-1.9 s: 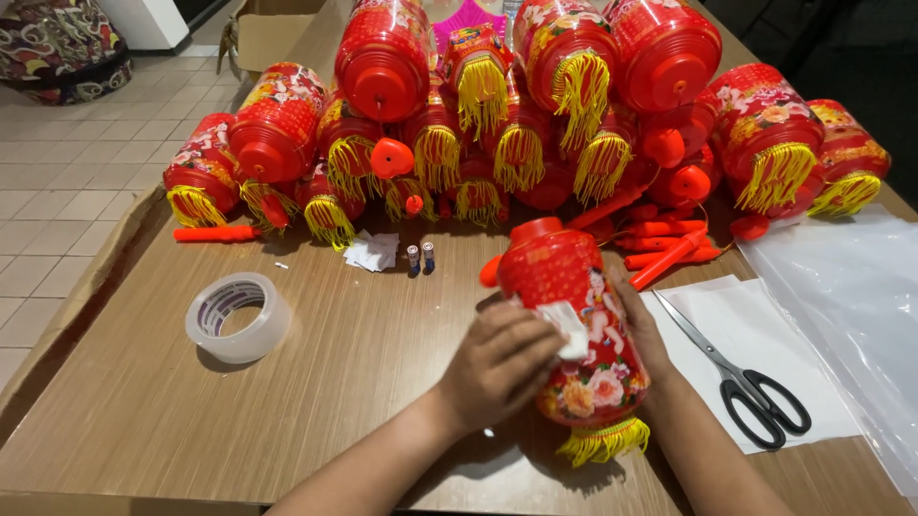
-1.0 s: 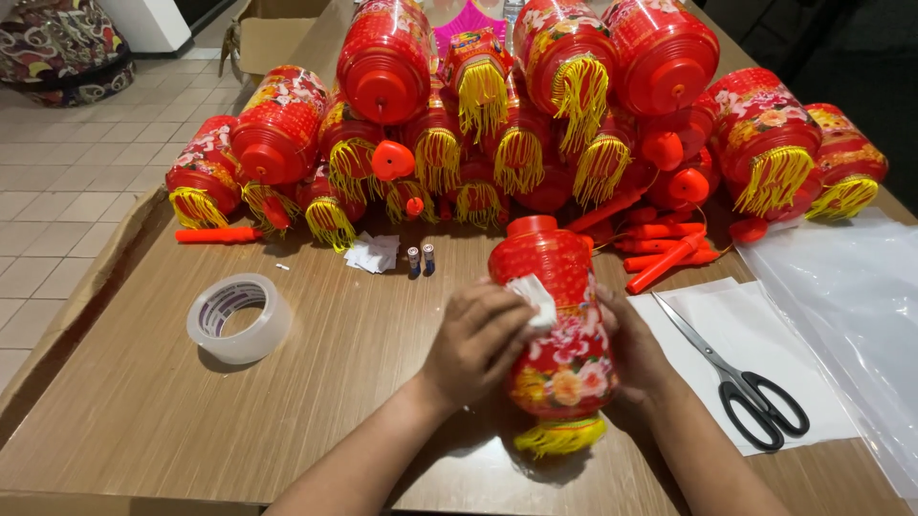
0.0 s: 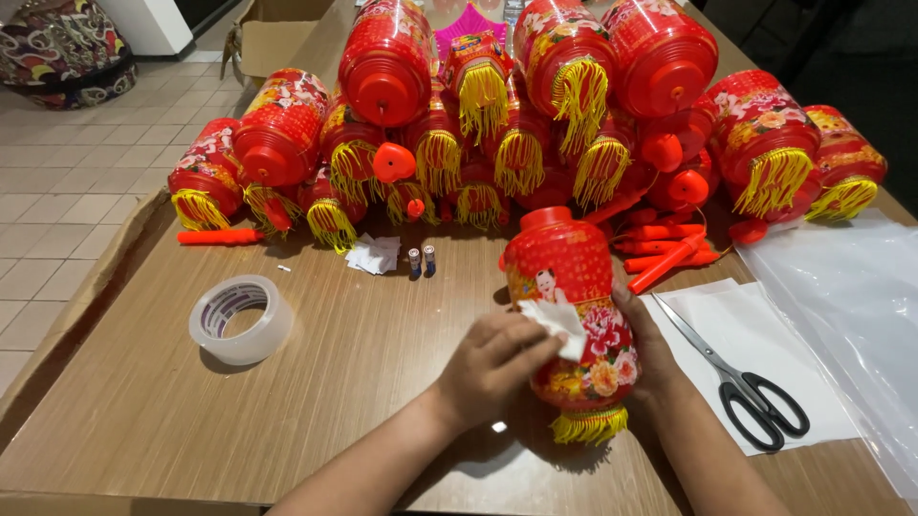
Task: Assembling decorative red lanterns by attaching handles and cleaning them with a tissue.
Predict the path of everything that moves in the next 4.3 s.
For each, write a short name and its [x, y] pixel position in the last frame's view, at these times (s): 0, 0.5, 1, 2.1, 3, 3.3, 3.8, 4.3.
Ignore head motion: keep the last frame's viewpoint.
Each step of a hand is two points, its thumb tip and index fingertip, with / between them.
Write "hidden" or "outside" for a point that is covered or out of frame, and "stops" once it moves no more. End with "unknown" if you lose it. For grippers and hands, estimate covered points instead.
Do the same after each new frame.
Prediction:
red floral lantern with yellow tassel: [568, 315] [552, 336] [565, 317] [566, 334] [568, 318] [591, 295] [569, 298] [584, 297]
white tissue: [556, 325] [510, 282] [555, 322] [506, 273] [530, 303] [556, 334] [570, 352] [557, 333]
left hand: [543, 354]/[559, 344] [501, 304]/[510, 290] [542, 346]/[555, 336] [501, 302]/[503, 279] [521, 327]/[526, 313] [542, 361]/[553, 341] [565, 378]/[573, 360] [549, 357]/[556, 338]
right hand: [613, 278]/[569, 294] [588, 297]/[556, 308] [609, 275]/[563, 288] [611, 288]/[558, 301] [618, 264]/[565, 271] [630, 262]/[576, 267] [613, 266]/[568, 271] [616, 264]/[564, 277]

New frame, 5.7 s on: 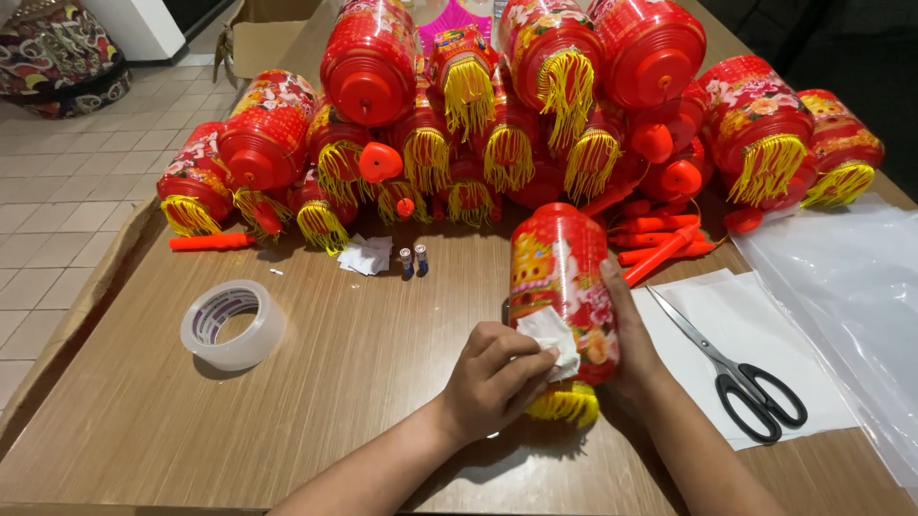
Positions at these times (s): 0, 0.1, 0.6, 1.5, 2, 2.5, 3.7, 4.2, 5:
red floral lantern with yellow tassel: [562, 301] [554, 303] [568, 301] [587, 295] [566, 295] [573, 293] [554, 302] [542, 304] [521, 310]
white tissue: [551, 341] [558, 346] [547, 332] [548, 351] [557, 346] [547, 335] [558, 347] [539, 325] [486, 280]
left hand: [549, 372]/[550, 353] [557, 375]/[557, 357] [545, 361]/[545, 345] [548, 373]/[548, 357] [555, 376]/[555, 357] [546, 363]/[546, 343] [561, 376]/[563, 367] [541, 349]/[540, 337] [487, 288]/[484, 285]
right hand: [602, 266]/[553, 277] [591, 269]/[546, 280] [606, 264]/[564, 267] [614, 261]/[571, 268] [608, 262]/[565, 267] [614, 257]/[569, 260] [579, 270]/[555, 263] [588, 275]/[567, 257] [557, 327]/[544, 274]

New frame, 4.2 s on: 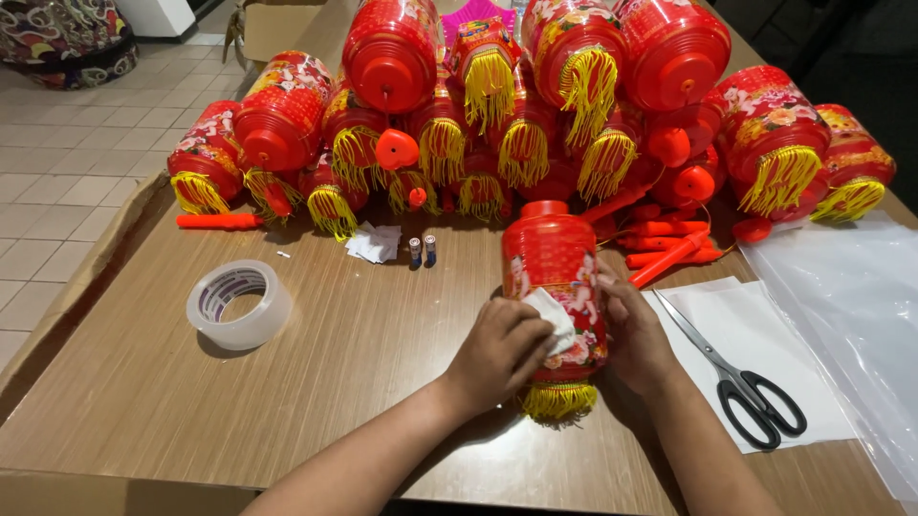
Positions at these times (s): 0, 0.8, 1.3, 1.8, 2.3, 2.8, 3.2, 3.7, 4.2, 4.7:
red floral lantern with yellow tassel: [554, 301] [534, 305] [531, 290] [540, 277] [528, 276] [521, 276] [536, 274] [546, 266] [550, 258] [524, 278]
white tissue: [551, 321] [499, 274] [538, 319] [533, 322] [529, 309] [533, 305] [532, 307] [528, 318] [529, 317] [526, 306]
left hand: [552, 345]/[551, 333] [501, 282]/[497, 279] [542, 336]/[537, 326] [533, 328]/[527, 319] [536, 322]/[529, 315] [540, 321]/[535, 312] [536, 320]/[532, 313] stops
right hand: [603, 274]/[580, 256] [571, 324]/[559, 271] [534, 361]/[559, 256] [540, 343]/[576, 251] [525, 356]/[557, 258] [528, 365]/[550, 264] [533, 336]/[572, 244] [538, 326]/[586, 240] [547, 315]/[598, 242] [532, 368]/[557, 263]

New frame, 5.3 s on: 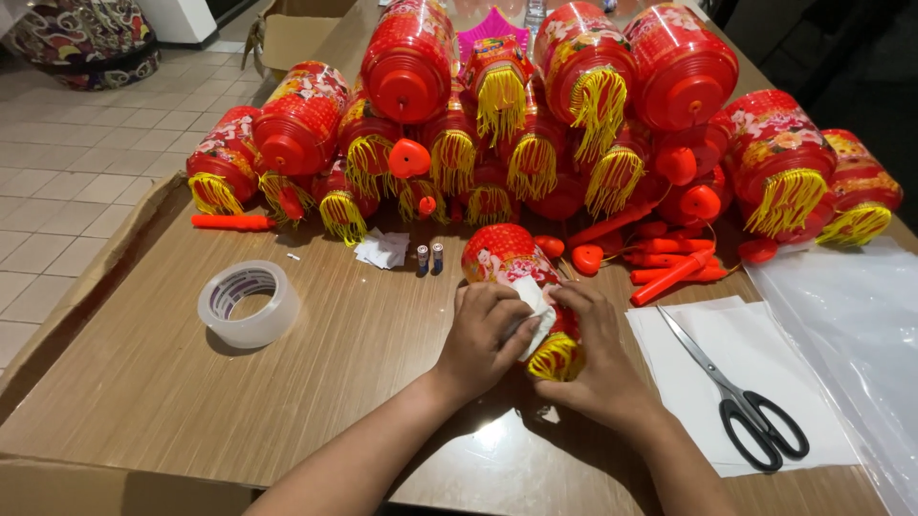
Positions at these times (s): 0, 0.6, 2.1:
red floral lantern with yellow tassel: [521, 294] [543, 300] [540, 292]
white tissue: [534, 312] [495, 292] [561, 336]
left hand: [535, 324]/[529, 312] [492, 284]/[490, 286] [557, 362]/[559, 353]
right hand: [540, 382]/[552, 293] [542, 371]/[581, 275] [548, 363]/[570, 287]

